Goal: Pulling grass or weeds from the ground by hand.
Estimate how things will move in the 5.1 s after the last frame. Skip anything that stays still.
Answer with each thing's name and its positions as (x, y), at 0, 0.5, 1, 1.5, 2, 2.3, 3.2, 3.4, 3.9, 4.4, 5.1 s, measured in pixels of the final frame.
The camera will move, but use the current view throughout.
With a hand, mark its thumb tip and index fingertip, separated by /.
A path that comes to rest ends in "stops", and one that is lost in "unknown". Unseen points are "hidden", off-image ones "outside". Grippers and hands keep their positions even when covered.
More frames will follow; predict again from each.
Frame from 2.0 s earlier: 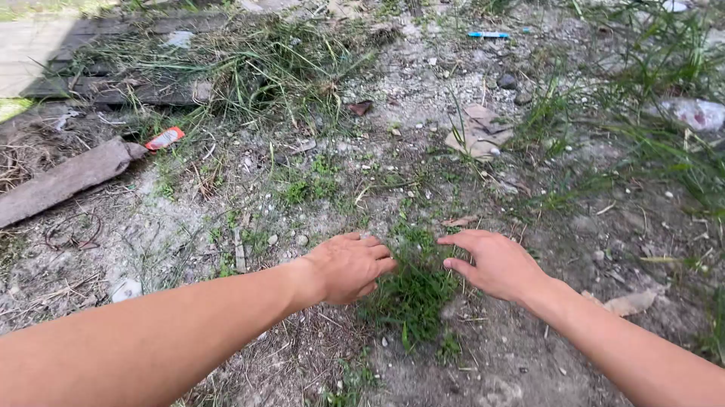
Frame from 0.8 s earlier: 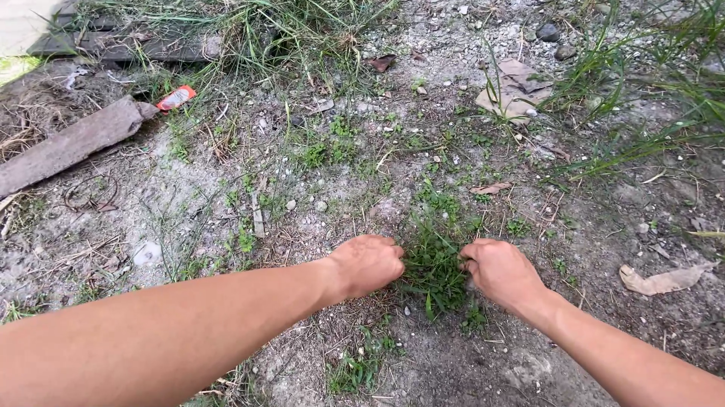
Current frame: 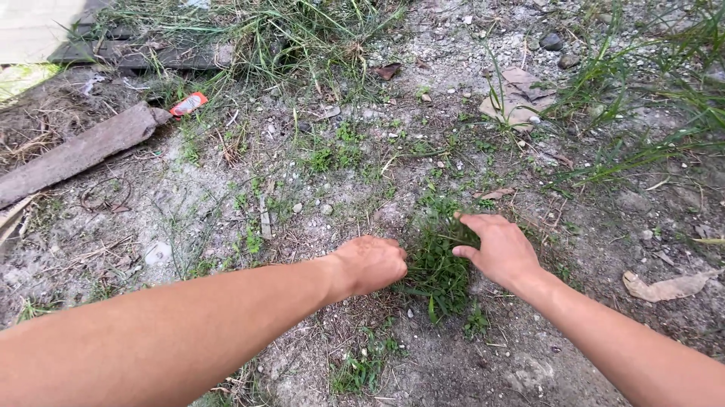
clump of green grass and weeds: (437, 269) (435, 266) (437, 265) (436, 267) (433, 268) (428, 269) (422, 268) (428, 266) (416, 268) (425, 262) (413, 271)
left hand: (384, 262)/(379, 275) (378, 261)/(377, 271) (377, 259)/(375, 269) (382, 266)/(386, 269) (376, 262)/(377, 266) (369, 258)/(369, 264) (369, 255)/(369, 260) (367, 253)/(367, 259) (373, 255)/(372, 259) (375, 248)/(372, 254) (379, 251)/(378, 254)
right hand: (454, 252)/(462, 216) (467, 245)/(471, 240) (474, 237)/(475, 236) (457, 244)/(452, 236) (463, 232)/(467, 240) (437, 253)/(431, 217) (446, 246)/(435, 243) (441, 218)/(436, 218) (429, 253)/(415, 245) (440, 227)/(438, 221) (414, 256)/(419, 254)

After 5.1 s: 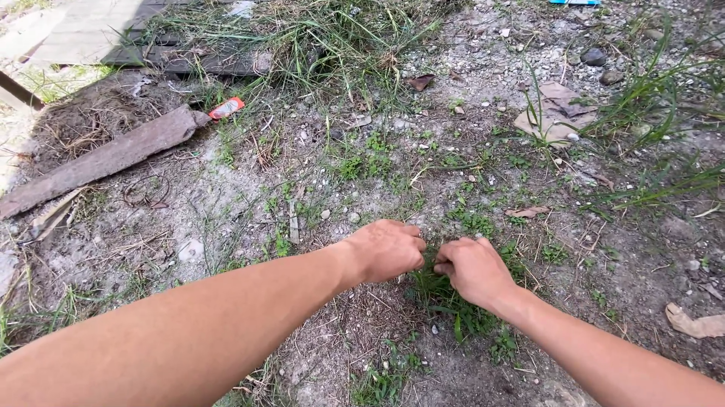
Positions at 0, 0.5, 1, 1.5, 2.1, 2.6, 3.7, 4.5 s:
clump of green grass and weeds: (438, 285) (439, 281) (437, 283) (440, 288) (440, 289) (449, 275) (463, 261) (460, 279)
left hand: (405, 262)/(403, 265) (408, 257)/(400, 264) (410, 257)/(407, 263) (413, 263)/(410, 263) (421, 261)/(416, 261) (407, 246)/(425, 234) (401, 273)/(396, 267) (400, 272)/(400, 267)
right hand: (440, 269)/(445, 268) (442, 271)/(431, 232) (444, 262)/(441, 260) (435, 290)/(426, 279) (439, 290)/(446, 287) (456, 298)/(450, 247) (496, 249)/(494, 249) (490, 282)/(490, 278)

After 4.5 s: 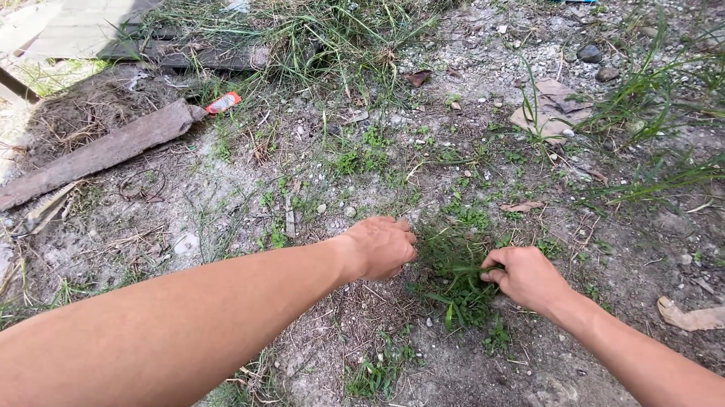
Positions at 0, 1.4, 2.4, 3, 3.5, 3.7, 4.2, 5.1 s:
clump of green grass and weeds: (455, 271) (453, 263) (453, 263) (449, 269) (451, 269) (451, 269) (451, 261) (462, 241)
left hand: (396, 265)/(396, 259) (395, 270)/(385, 267) (396, 275)/(387, 268) (397, 275)/(376, 274) (393, 273)/(371, 274) stops
right hand: (485, 275)/(485, 271) (478, 274)/(471, 232) (451, 312)/(436, 253) (465, 304)/(461, 292) (468, 304)/(470, 293) (468, 288)/(472, 289) (468, 319)/(446, 259) (490, 264)/(478, 249)

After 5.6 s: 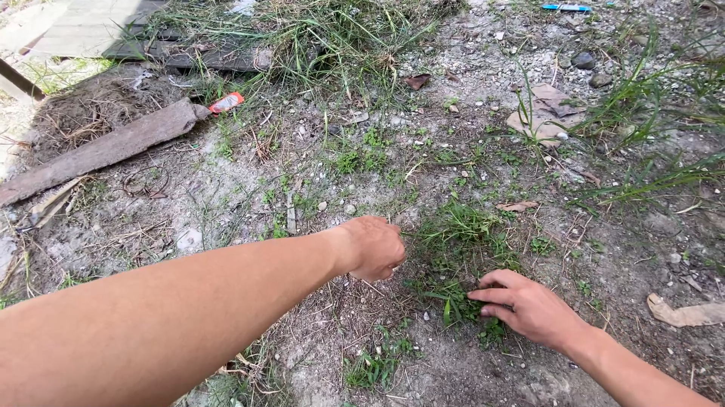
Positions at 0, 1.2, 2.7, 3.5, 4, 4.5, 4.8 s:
left hand: (391, 270)/(371, 266) (391, 265)/(365, 269) (386, 268)/(364, 269) (385, 277)/(362, 272) (384, 274)/(362, 270) (381, 280)/(362, 274) (380, 280)/(360, 274)
right hand: (482, 316)/(466, 294) (484, 314)/(476, 270) (482, 291)/(467, 264) (466, 300)/(459, 300) (464, 322)/(458, 288) (474, 292)/(474, 294) (456, 308)/(456, 267)

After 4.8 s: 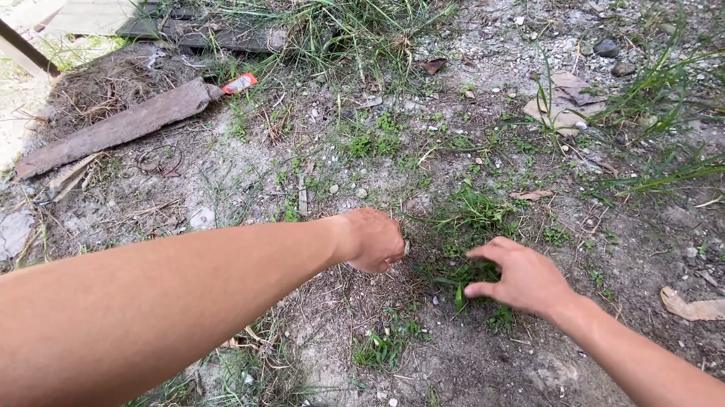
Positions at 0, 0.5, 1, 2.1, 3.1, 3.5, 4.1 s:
clump of green grass and weeds: (471, 228) (470, 236) (475, 234) (470, 230) (469, 220) (463, 210) (465, 201)
left hand: (390, 266)/(371, 259) (390, 266)/(370, 262) (391, 265)/(372, 263) (391, 264)/(372, 262) (385, 271)/(387, 266) (385, 275)/(413, 260) (383, 269)/(412, 257)
right hand: (465, 296)/(466, 255) (460, 284)/(457, 278) (490, 249)/(483, 245) (483, 241)/(475, 230) (473, 237)/(471, 240) (457, 235)/(447, 198) (474, 220)/(477, 194)

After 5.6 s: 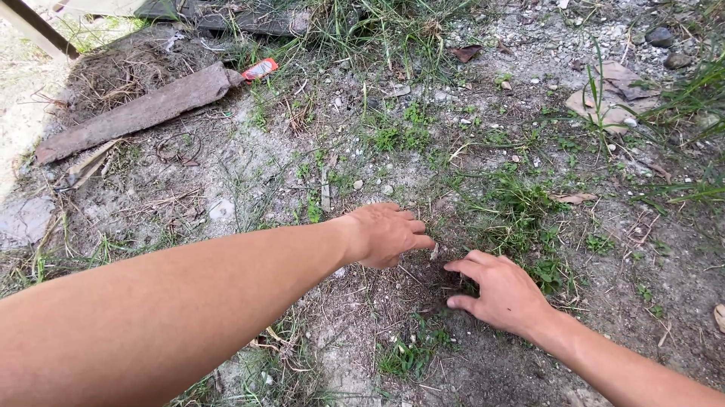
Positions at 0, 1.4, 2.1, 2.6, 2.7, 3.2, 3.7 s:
left hand: (396, 263)/(435, 244) (399, 277)/(435, 257) (532, 310)/(603, 230) (477, 213)/(472, 138) (463, 204)/(463, 135) (587, 250)/(606, 174) (585, 230)/(651, 189)
right hand: (449, 307)/(445, 265) (463, 295)/(456, 270) (478, 208)/(487, 188) (497, 190)/(518, 168) (514, 187)/(527, 194) (524, 187)/(532, 174) (505, 177)/(519, 152)

